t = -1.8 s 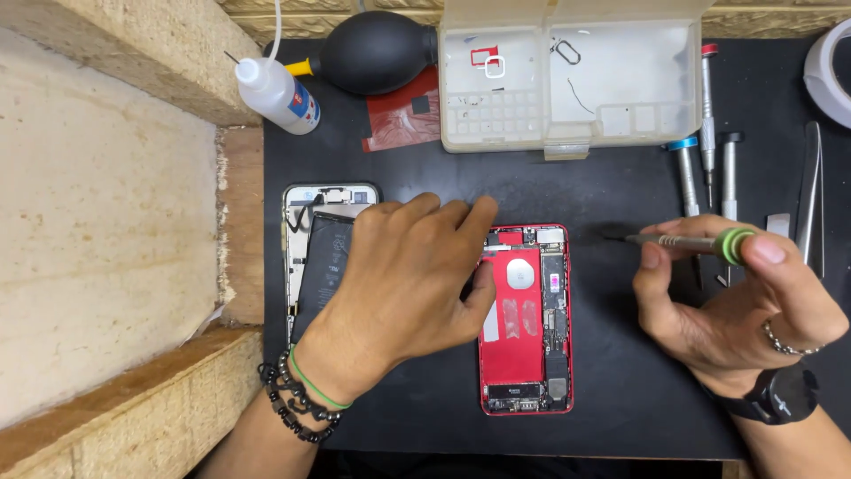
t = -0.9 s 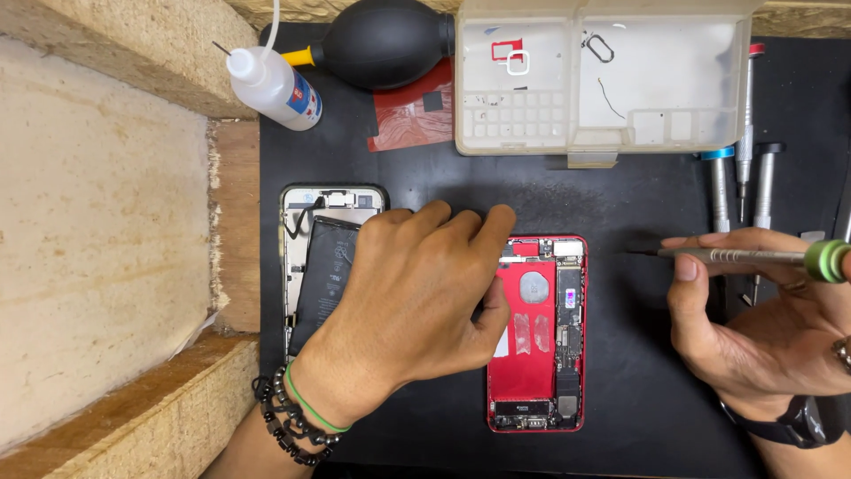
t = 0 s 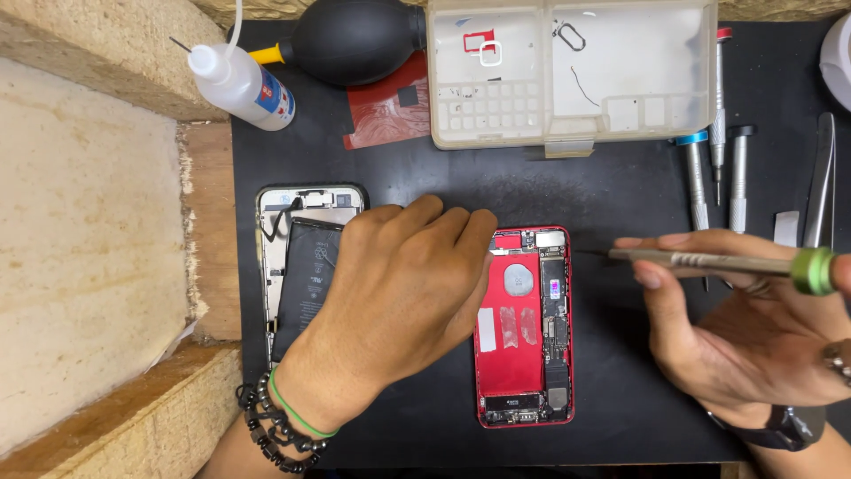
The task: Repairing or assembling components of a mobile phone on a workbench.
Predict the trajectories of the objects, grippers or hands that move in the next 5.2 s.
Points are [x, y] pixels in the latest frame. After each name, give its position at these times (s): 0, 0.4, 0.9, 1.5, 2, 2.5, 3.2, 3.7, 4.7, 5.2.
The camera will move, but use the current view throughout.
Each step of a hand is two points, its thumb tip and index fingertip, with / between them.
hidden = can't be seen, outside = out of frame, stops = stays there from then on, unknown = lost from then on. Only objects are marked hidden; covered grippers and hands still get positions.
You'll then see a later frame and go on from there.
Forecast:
silver precision screwdriver with green cap: [713, 263] [682, 265] [660, 269] [687, 260] [664, 266] [661, 264] [671, 266] [664, 261] [682, 242] [687, 236]
left hand: [472, 249]/[457, 269] [468, 254]/[459, 268] [467, 285]/[466, 253] [465, 286]/[470, 242] [474, 259]/[468, 253] [476, 252]/[467, 259] [473, 253]/[464, 261] [465, 275]/[459, 257] [457, 255]/[453, 249] [470, 252]/[454, 255]
right hand: [640, 249]/[737, 234] [621, 253]/[795, 279] [598, 254]/[767, 265] [617, 247]/[688, 247] [604, 246]/[782, 264] [599, 247]/[775, 272] [615, 254]/[780, 275] [617, 249]/[782, 290] [623, 235]/[641, 288] [635, 239]/[821, 220]

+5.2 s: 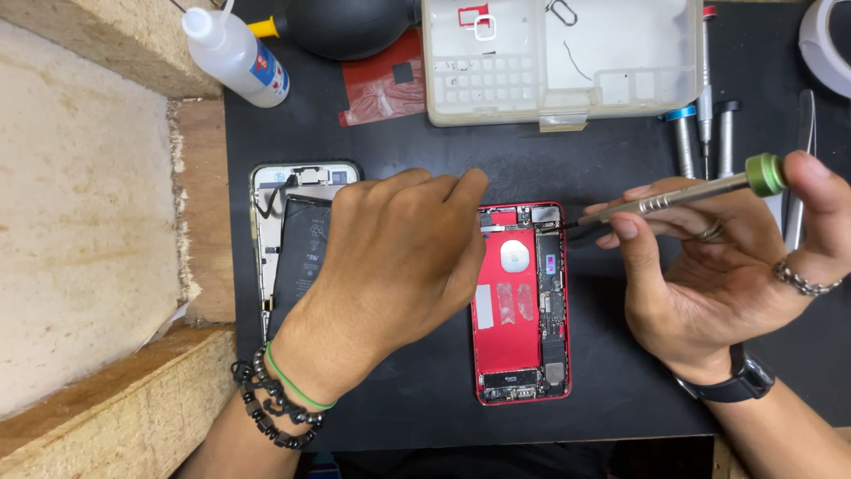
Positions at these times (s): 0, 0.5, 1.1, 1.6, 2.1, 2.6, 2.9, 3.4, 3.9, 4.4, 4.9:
silver precision screwdriver with green cap: [673, 198] [666, 201] [677, 195] [667, 202] [654, 203] [652, 214] [649, 214] [650, 213] [650, 213] [655, 215] [665, 214]
left hand: [465, 223]/[448, 227] [479, 227]/[454, 225] [465, 235]/[449, 227] [463, 244]/[452, 225] [465, 243]/[457, 215] [463, 246]/[452, 224] [466, 244]/[452, 225] stops
right hand: [624, 207]/[797, 170] [617, 207]/[775, 188] [632, 190]/[795, 182] [623, 201]/[781, 194] [609, 197]/[764, 208] [596, 210]/[757, 204] [602, 207]/[656, 206] [600, 207]/[734, 194] [607, 204]/[652, 203] [615, 204]/[639, 207] [621, 206]/[728, 194]

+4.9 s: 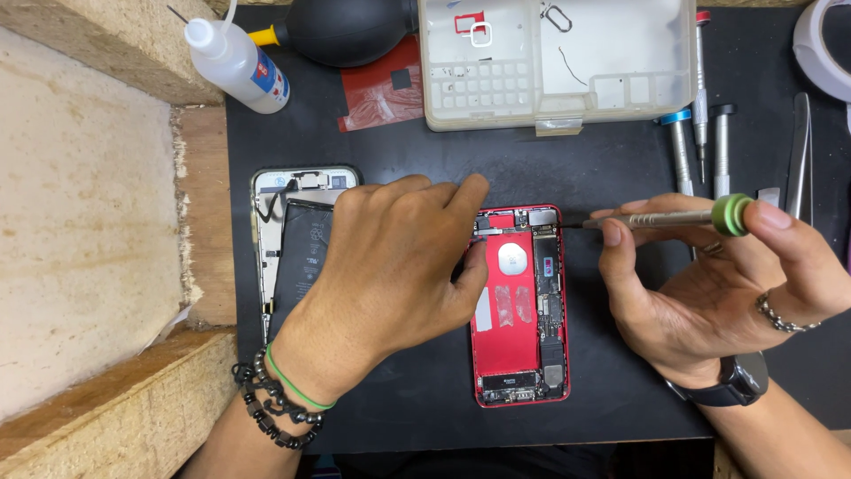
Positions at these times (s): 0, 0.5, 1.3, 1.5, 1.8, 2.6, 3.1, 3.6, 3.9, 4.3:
silver precision screwdriver with green cap: [657, 218] [657, 216] [632, 227] [630, 226] [633, 227] [646, 224] [643, 228] [634, 233] stops
right hand: [614, 211]/[718, 198] [607, 206]/[759, 219] [590, 227]/[714, 242] [593, 227]/[710, 241] [583, 224]/[715, 236] [597, 214]/[735, 236] [597, 216]/[728, 239] [583, 225]/[717, 243] [576, 247]/[717, 243] [602, 235]/[712, 253]

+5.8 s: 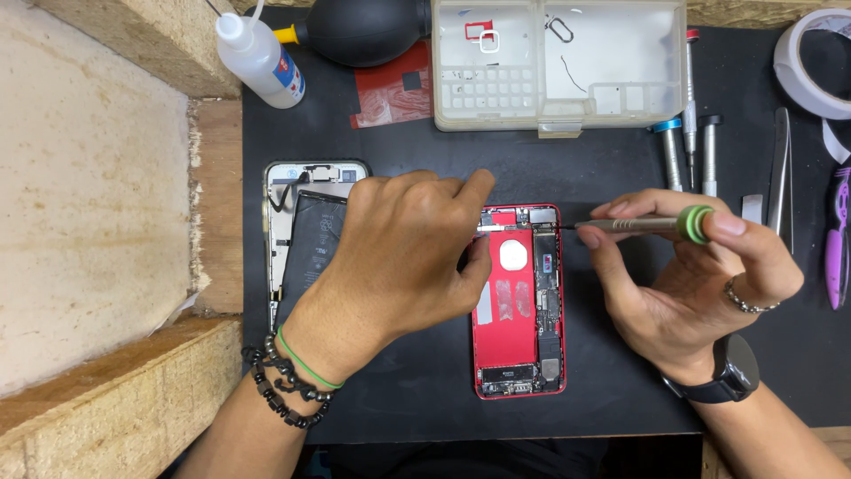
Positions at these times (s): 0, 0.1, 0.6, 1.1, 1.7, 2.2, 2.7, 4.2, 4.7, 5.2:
silver precision screwdriver with green cap: [638, 225] [639, 221] [635, 226] [639, 220] [636, 226] [643, 217] [648, 216] [647, 216] [654, 215] [668, 209]
right hand: [587, 222]/[718, 234] [604, 219]/[629, 210] [579, 231]/[716, 230] [593, 222]/[718, 230] [584, 225]/[716, 238] [605, 219]/[685, 199] [593, 210]/[714, 206] [605, 220]/[733, 215] [610, 217]/[744, 210] [623, 216]/[770, 198]

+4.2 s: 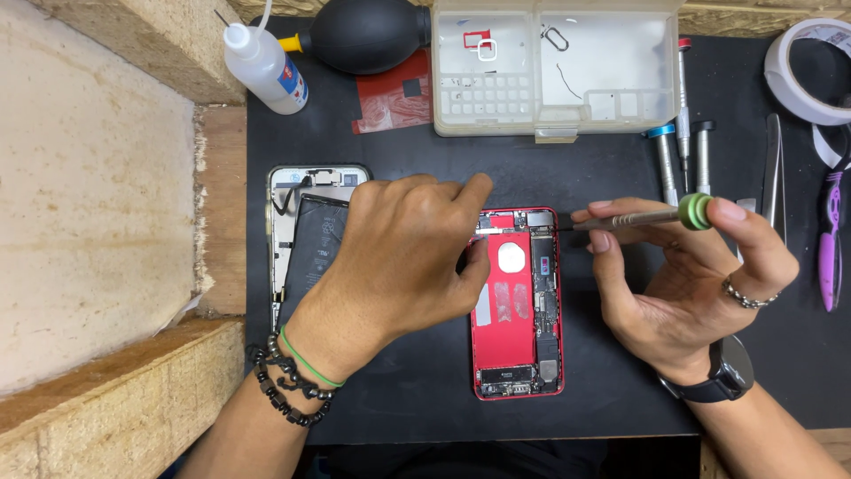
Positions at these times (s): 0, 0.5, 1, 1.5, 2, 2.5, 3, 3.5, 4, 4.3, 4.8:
silver precision screwdriver with green cap: [636, 218] [643, 216] [656, 211] [682, 188] [679, 178] [688, 169] [715, 147] [707, 69] [697, 42] [694, 22] outside
right hand: [598, 223]/[715, 214] [602, 220]/[724, 210] [614, 219]/[749, 198] [641, 198]/[796, 149] [644, 192]/[797, 132] [655, 185]/[811, 114] [685, 157]/outside [672, 78]/outside [660, 50]/outside [659, 34]/outside [638, 6]/outside

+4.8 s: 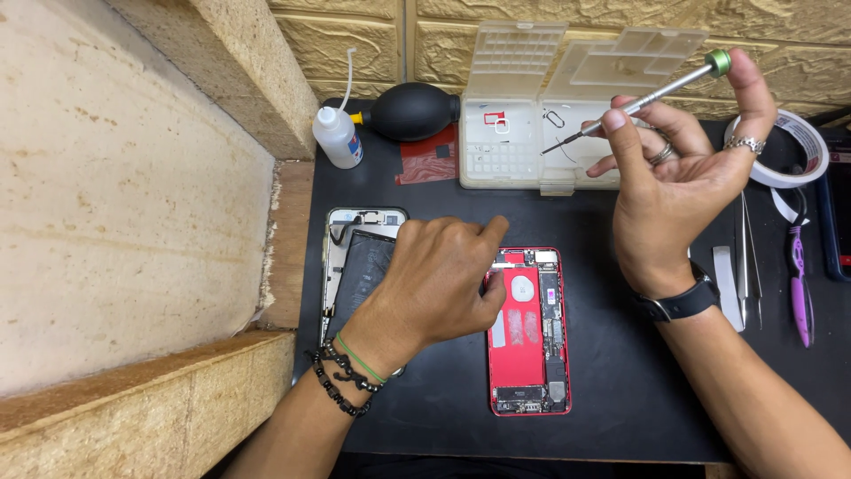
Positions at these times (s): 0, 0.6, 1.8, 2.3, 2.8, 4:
silver precision screwdriver with green cap: [636, 105] [606, 98] [571, 100] stops
left hand: [486, 274]/[484, 250] [486, 274]/[484, 250] [488, 275]/[485, 245] [486, 274]/[483, 249] [489, 276]/[492, 223] [510, 224]/[485, 135]
right hand: [613, 108]/[733, 65] [581, 103]/[694, 56] [546, 107]/[650, 57] [544, 107]/[646, 58] [543, 106]/[645, 56] [536, 107]/[642, 58]

